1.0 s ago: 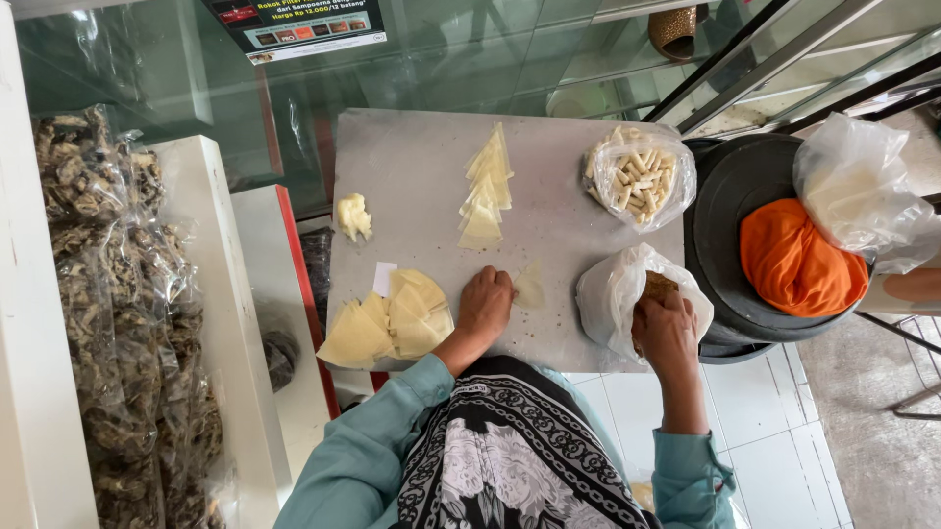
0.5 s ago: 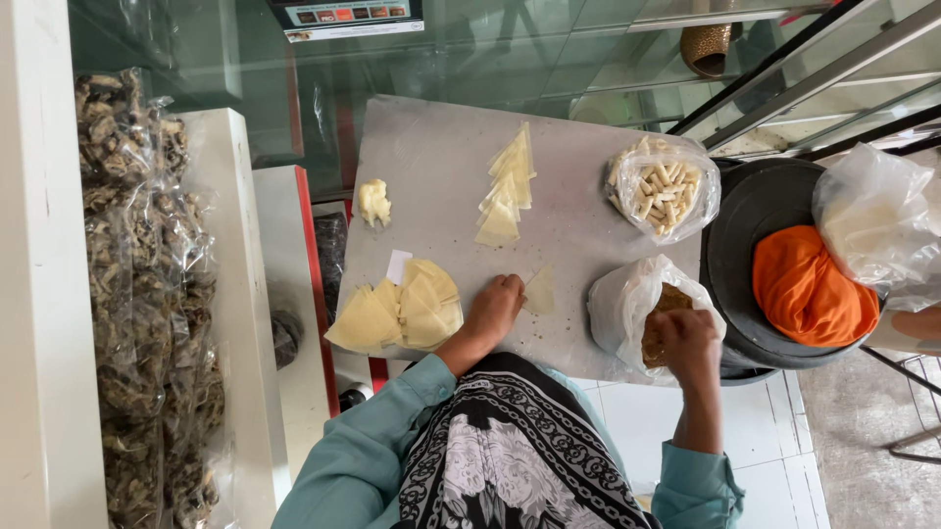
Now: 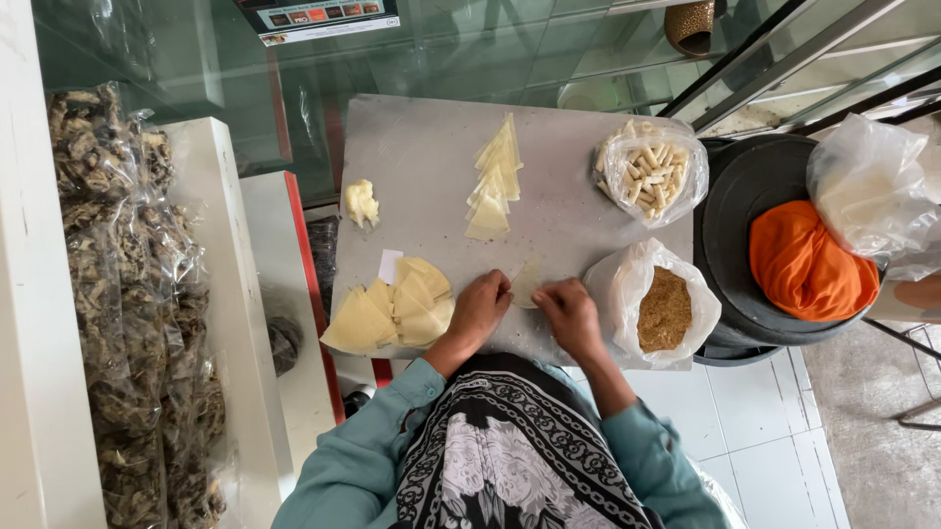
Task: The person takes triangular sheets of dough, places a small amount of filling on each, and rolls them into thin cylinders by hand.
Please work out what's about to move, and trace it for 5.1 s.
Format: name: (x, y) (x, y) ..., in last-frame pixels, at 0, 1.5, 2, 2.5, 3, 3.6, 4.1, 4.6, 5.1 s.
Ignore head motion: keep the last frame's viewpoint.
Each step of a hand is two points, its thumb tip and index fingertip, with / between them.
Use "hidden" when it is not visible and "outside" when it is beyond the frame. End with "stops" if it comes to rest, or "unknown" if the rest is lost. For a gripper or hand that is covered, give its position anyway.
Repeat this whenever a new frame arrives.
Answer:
left hand: (510, 295)/(503, 288) (507, 288)/(508, 279) (511, 292)/(516, 277) (519, 296)/(518, 286) (522, 300)/(523, 291) (519, 303)/(516, 294) (517, 307)/(517, 298) (516, 309)/(518, 295) (514, 300)/(518, 289)
right hand: (541, 298)/(543, 295) (544, 306)/(549, 293) (544, 307)/(540, 297) (548, 292)/(544, 282) (541, 292)/(538, 282) (531, 297)/(533, 283) (534, 298)/(531, 286) stops

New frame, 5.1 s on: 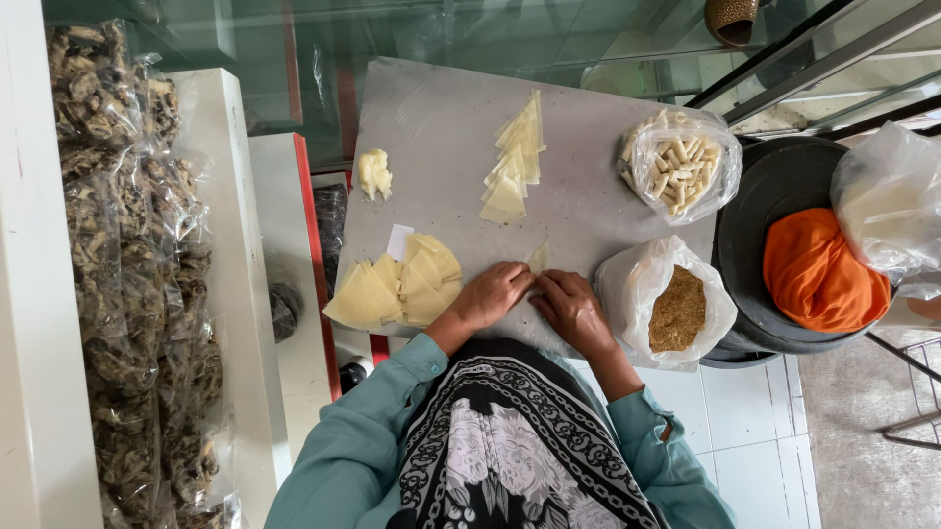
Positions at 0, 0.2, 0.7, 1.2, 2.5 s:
right hand: (538, 296)/(539, 279) (548, 290)/(538, 273) (543, 278)/(540, 270) stops

